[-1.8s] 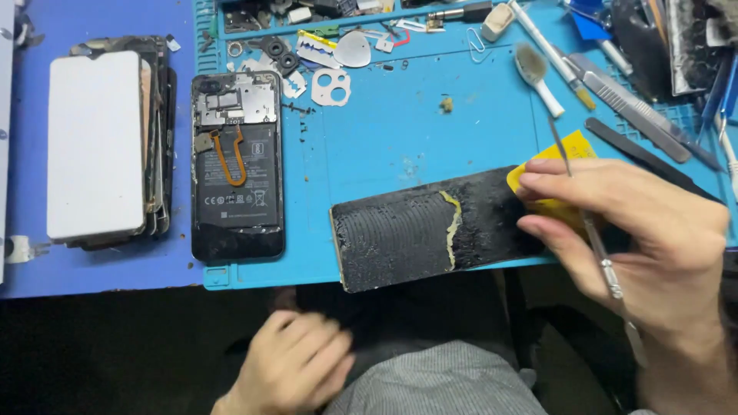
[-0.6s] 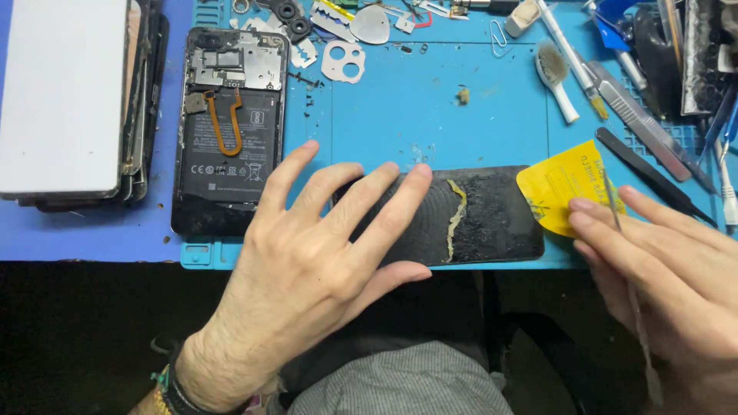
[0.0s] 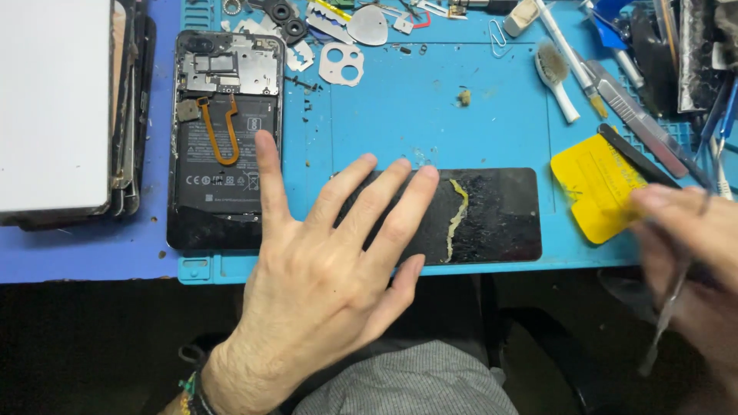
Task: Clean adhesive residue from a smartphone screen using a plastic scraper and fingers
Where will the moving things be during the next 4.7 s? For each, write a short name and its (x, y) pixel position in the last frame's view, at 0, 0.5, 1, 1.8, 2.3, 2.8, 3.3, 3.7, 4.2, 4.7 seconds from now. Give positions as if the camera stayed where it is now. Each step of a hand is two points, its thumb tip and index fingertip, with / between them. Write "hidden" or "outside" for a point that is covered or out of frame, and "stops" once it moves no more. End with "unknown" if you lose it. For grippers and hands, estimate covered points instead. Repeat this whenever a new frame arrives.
double-ended metal spatula: (680, 277) (697, 198) (622, 182) stops
yellowish adhesive residue clump: (459, 217) (459, 217) (459, 217) (460, 219) (454, 221) (451, 226) stops
left hand: (423, 252)/(431, 170) (412, 249)/(423, 194) (435, 260)/(421, 180) (446, 271)/(408, 178) (452, 269)/(407, 176) (451, 269)/(407, 179) (452, 274)/(410, 179) (450, 277)/(412, 178) (448, 280)/(415, 177) (451, 280)/(417, 181)
right hand: (641, 232)/(646, 202) (652, 184)/(699, 235) (550, 216)/(552, 171) (453, 232)/(453, 173) (459, 257)/(449, 214) (456, 254)/(452, 202) (453, 261)/(452, 199) (473, 248)/(486, 179) (486, 282)/(471, 229) (472, 284)/(464, 220)

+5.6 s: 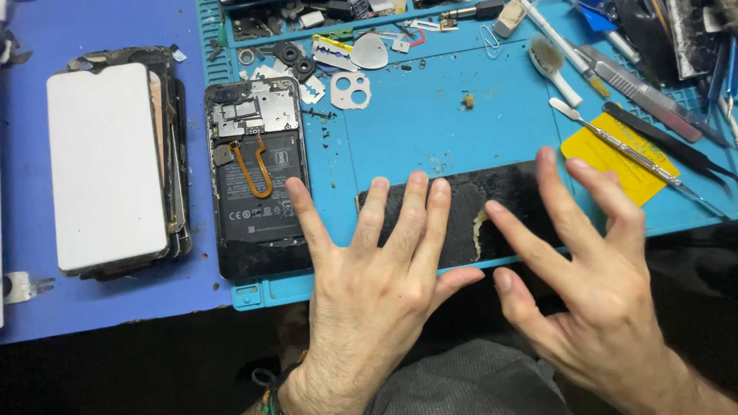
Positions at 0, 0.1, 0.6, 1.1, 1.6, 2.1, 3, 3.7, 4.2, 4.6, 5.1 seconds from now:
yellowish adhesive residue clump: (480, 224) (480, 222) (478, 228) (477, 234) (475, 238) (475, 238) (485, 264) (490, 251) (488, 273) (560, 266) (485, 244)
right hand: (502, 269)/(492, 213) (490, 265)/(492, 197) (506, 280)/(488, 218) (493, 287)/(486, 220) (479, 289)/(477, 222) (470, 278)/(477, 206) (521, 330)/(501, 270) (523, 289)/(537, 272) (498, 290)/(489, 285) (552, 274)/(598, 219) (492, 263)/(483, 253)

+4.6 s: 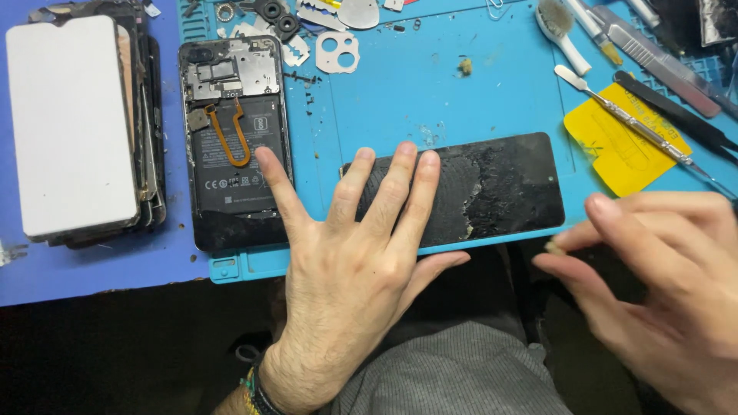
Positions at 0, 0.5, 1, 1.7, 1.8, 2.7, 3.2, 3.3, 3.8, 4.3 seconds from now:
yellowish adhesive residue clump: (553, 247) (474, 221) hidden hidden hidden hidden (554, 173) hidden hidden hidden
left hand: (470, 257)/(429, 156) (469, 254)/(428, 151) (467, 252)/(429, 152) (470, 253)/(428, 155) (467, 251)/(428, 153) (517, 239)/(434, 150) (475, 181)/(451, 153) (464, 184)/(475, 164) (467, 224)/(472, 182) (471, 221)/(472, 185)
right hand: (545, 255)/(597, 196) (480, 241)/(471, 230) (500, 238)/(468, 225) (530, 236)/(521, 218) (563, 216)/(550, 208) (586, 168)/(565, 163) (568, 164)/(571, 146) (566, 148)/(552, 146) (544, 180)/(535, 140) (551, 143)/(527, 124)

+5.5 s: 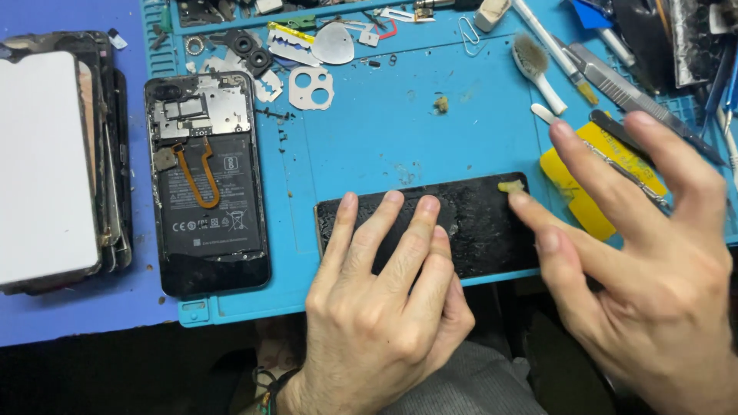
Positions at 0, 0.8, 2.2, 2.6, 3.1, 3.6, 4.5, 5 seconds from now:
yellowish adhesive residue clump: (510, 186) (507, 211) hidden hidden (459, 214) hidden hidden (486, 254)
left hand: (445, 268)/(443, 239) (440, 256)/(437, 243) (444, 273)/(437, 245) (441, 267)/(435, 247) (438, 270)/(434, 248) (434, 271)/(433, 248) (438, 288)/(432, 246) (426, 275)/(430, 251)
right hand: (555, 220)/(513, 198) (532, 273)/(536, 215) (497, 218)/(495, 222) (482, 237)/(457, 196) (500, 267)/(470, 224) (482, 284)/(460, 216) (453, 299)/(451, 186) (507, 246)/(514, 245)

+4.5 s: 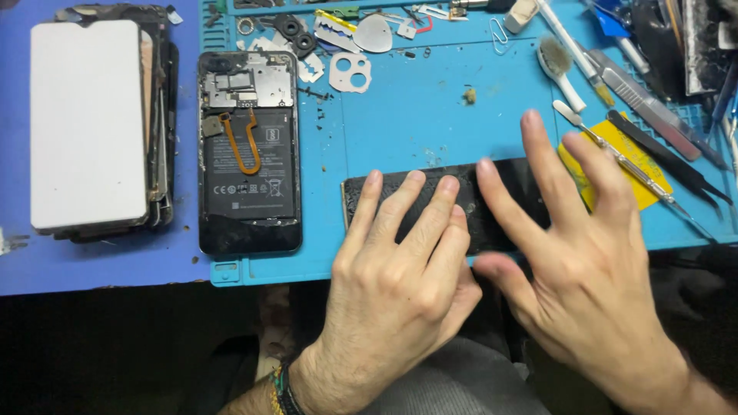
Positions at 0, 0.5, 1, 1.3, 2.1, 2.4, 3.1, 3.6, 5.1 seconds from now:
yellow plastic scraper card: (615, 169) (615, 169) (615, 169) (615, 169) (615, 169) (615, 169) (676, 184) hidden (560, 286)
yellowish adhesive residue clump: hidden (510, 232) (529, 174) (482, 102) (513, 85) stops
left hand: (464, 259)/(460, 221) (455, 246)/(460, 225) (450, 233)/(459, 219) (447, 244)/(457, 220) (454, 234)/(442, 259) (453, 235)/(462, 246) (532, 298)/(559, 287) (618, 370)/(611, 335) (519, 319)/(532, 280)
right hand: (480, 268)/(481, 168) (530, 225)/(537, 224) (546, 178)/(532, 155) (488, 95)/(478, 76) (521, 102)/(524, 81) (648, 183)/(642, 136) (730, 196)/(714, 161) (616, 345)/(586, 296) (575, 263)/(611, 244)

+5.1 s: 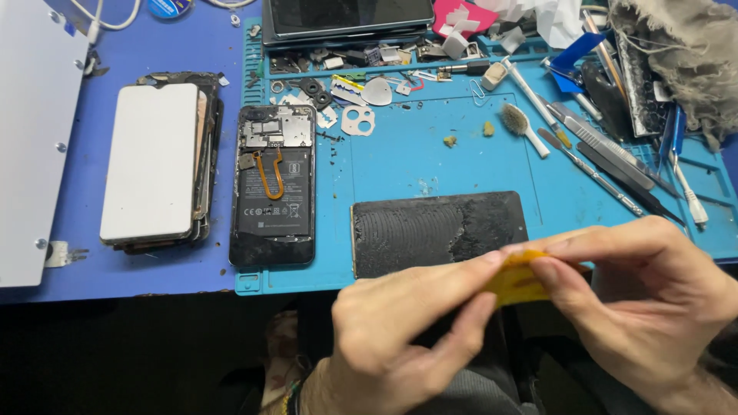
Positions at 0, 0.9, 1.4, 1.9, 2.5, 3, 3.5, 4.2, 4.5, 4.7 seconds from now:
yellow plastic scraper card: (525, 277) (533, 299) (507, 315) (501, 295) (502, 245) (454, 235) (450, 239) (457, 239) (475, 238) (461, 242)
left hand: (489, 297)/(493, 262) (492, 306)/(523, 291) (471, 302)/(471, 284) (457, 300)/(446, 277) (388, 276)/(400, 262) (412, 256)/(413, 242) (391, 254)/(402, 252) (386, 258)/(402, 251) (393, 254)/(403, 250) (388, 258)/(401, 250)
right hand: (543, 265)/(570, 248) (526, 364)/(519, 336) (519, 353)/(461, 306) (519, 295)/(490, 288) (529, 243)/(505, 244) (485, 240)/(457, 235) (483, 245)/(454, 238) (498, 245)/(457, 235) (522, 251)/(473, 233) (497, 261)/(458, 236)

